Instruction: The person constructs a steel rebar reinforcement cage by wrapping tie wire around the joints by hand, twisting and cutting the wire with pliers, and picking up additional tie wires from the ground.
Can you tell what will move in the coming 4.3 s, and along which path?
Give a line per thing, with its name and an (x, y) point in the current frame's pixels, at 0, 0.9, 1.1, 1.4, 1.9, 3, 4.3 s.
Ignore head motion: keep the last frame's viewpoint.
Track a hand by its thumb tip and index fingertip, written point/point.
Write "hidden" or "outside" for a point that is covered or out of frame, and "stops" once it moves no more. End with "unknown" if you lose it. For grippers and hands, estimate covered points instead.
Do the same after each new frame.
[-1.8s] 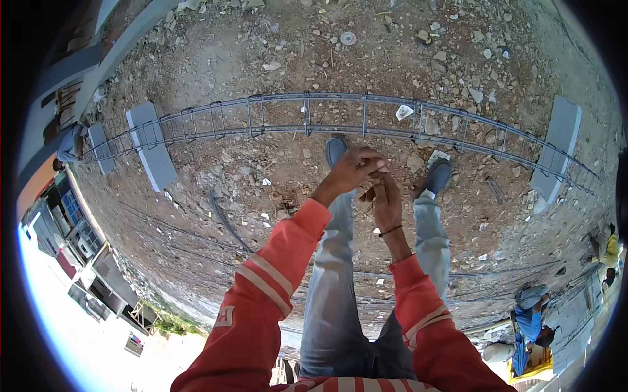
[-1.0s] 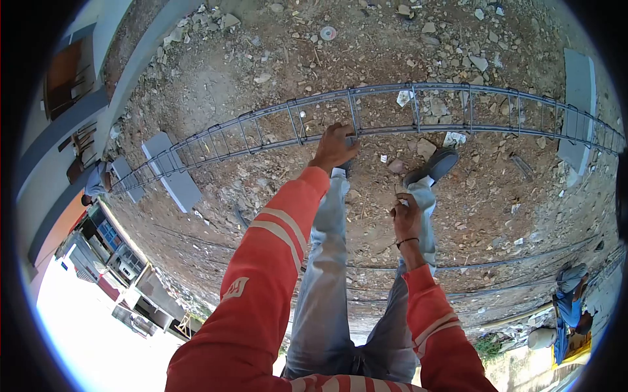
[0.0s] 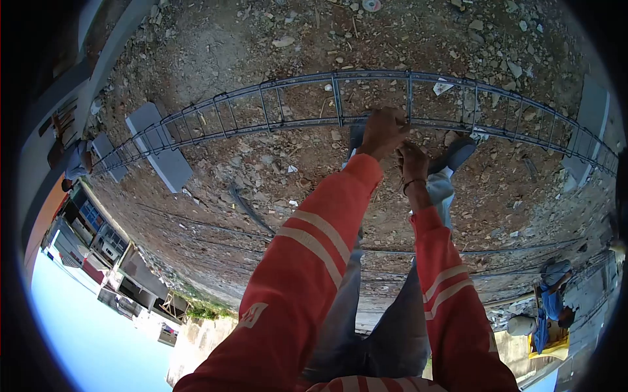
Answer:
thin tie wire: (404, 140) (411, 131) (409, 130) (410, 132) (415, 122) (413, 129) (413, 133)
right hand: (401, 144)/(397, 142) (408, 130)/(403, 131) (408, 130)/(403, 135) (407, 133)/(402, 140) (422, 115)/(425, 112) (411, 133)/(413, 127) (414, 138)/(416, 136)

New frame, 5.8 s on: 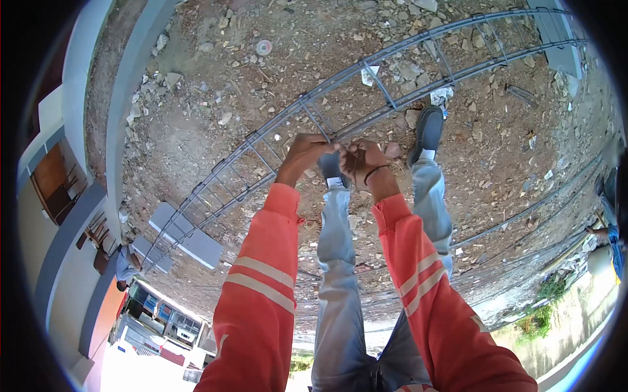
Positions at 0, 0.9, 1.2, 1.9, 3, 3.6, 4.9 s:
long-handled steel pincer pliers: (521, 95) (521, 95) (503, 110) (396, 191) (353, 189) (345, 191) (353, 179)
left hand: (337, 147)/(332, 150) (329, 151)/(323, 142) (329, 133)/(331, 137) (334, 135)/(332, 146) (336, 136)/(330, 145) (335, 137)/(333, 142) (339, 128)/(330, 120)
right hand: (355, 140)/(355, 147) (511, 95)/(507, 84) (503, 103)/(503, 92) (389, 187)/(381, 173) (341, 183)/(338, 180) (341, 189)/(336, 191) (350, 191)/(356, 176)

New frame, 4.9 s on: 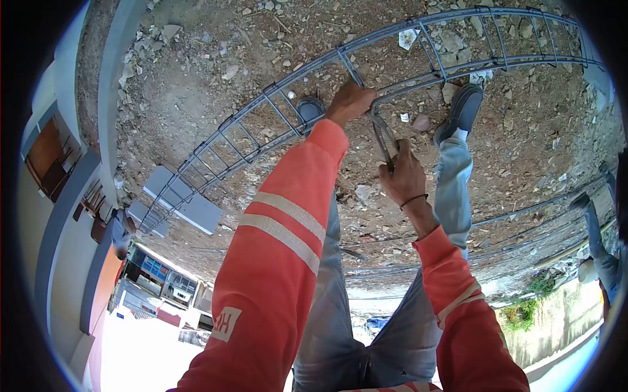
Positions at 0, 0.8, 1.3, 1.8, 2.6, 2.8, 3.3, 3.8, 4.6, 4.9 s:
long-handled steel pincer pliers: (389, 155) (394, 134) (389, 151) (387, 146) (387, 148) (388, 148) (387, 145) (394, 142) (394, 145) (386, 145)
left hand: (375, 93)/(362, 81) (371, 92)/(366, 89) (367, 98)/(365, 98) (374, 89)/(364, 89) (378, 92)/(366, 83) (377, 94)/(364, 85) (378, 133)/(383, 140) (369, 119)/(400, 117) (391, 109)/(397, 107) (402, 116)/(407, 116)
right hand: (382, 167)/(388, 150) (391, 143)/(397, 143) (384, 145)/(374, 154) (384, 143)/(375, 155) (380, 147)/(373, 154) (381, 147)/(373, 159) (385, 146)/(378, 157) (385, 162)/(389, 151) (393, 160)/(406, 164) (378, 175)/(389, 183)

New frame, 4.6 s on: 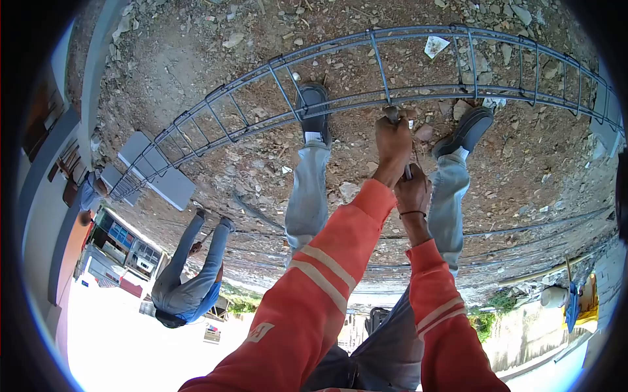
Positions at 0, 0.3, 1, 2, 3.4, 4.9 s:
long-handled steel pincer pliers: (402, 155) (397, 155) (398, 161) (384, 174) (410, 189) (328, 143)
thin tie wire: (391, 107) (391, 110) (391, 110) (349, 131) hidden (289, 138)
left hand: (408, 117)/(415, 116) (423, 129)/(426, 130) (412, 151)/(387, 152) (349, 137)/(351, 146) (367, 107)/(389, 105) (281, 59)/(267, 76)
right hand: (396, 168)/(408, 175) (379, 182)/(388, 192) (406, 186)/(388, 208) (391, 198)/(388, 185) (419, 198)/(401, 184) (298, 151)/(293, 166)

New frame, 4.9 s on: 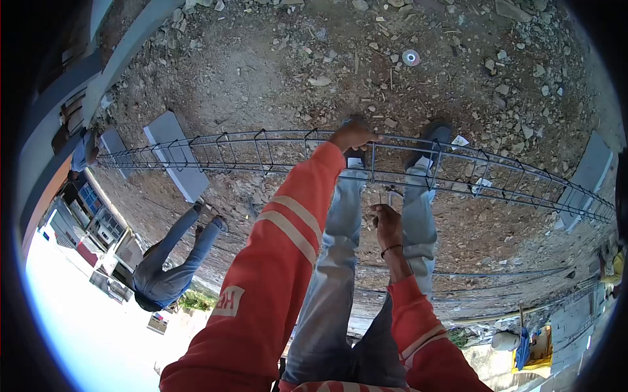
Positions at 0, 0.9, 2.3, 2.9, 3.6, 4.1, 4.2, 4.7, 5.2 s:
thin tie wire: (380, 199) (368, 148) (376, 135) (381, 134) (378, 149) (376, 152) (376, 152) (377, 141) (380, 136)
left hand: (383, 141)/(366, 146) (377, 138)/(367, 142) (374, 135)/(370, 133) (376, 138)/(372, 138) (377, 141)/(370, 140) (373, 141)/(371, 140) (371, 140)/(371, 140) (370, 141)/(369, 139) (372, 136)/(366, 134)
right hand: (380, 207)/(372, 213) (363, 148)/(357, 150) (383, 135)/(387, 133) (390, 129)/(393, 126) (375, 151)/(381, 143) (377, 158)/(383, 156) (377, 158)/(382, 157) (381, 141)/(386, 138) (386, 133)/(394, 132)

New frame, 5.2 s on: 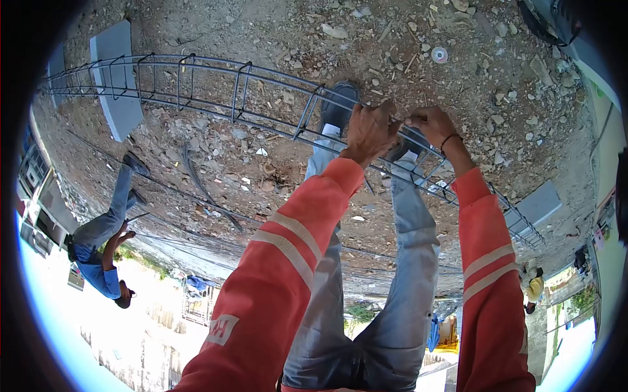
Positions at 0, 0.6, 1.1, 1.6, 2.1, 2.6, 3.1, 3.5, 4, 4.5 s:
long-handled steel pincer pliers: (348, 181) (348, 181) (348, 181) (348, 181) (350, 169) (360, 191) (445, 199) (452, 112) (439, 103) (432, 98)
thin tie wire: (400, 122) (391, 129) (405, 143) (405, 143) hidden hidden hidden hidden hidden hidden
left hand: (401, 122)/(392, 115) (393, 131)/(394, 117) (390, 129)/(392, 116) (390, 130)/(394, 114) (391, 134)/(399, 111) (382, 128)/(391, 106) (389, 133)/(383, 125) stops
right hand: (406, 121)/(411, 121) (362, 188)/(370, 186) (357, 172)/(366, 165) (354, 177)/(362, 169) (342, 167)/(343, 165) (350, 193)/(352, 179) (434, 150)/(423, 166) (452, 117)/(439, 104) (441, 107)/(415, 97) (426, 103)/(413, 94)

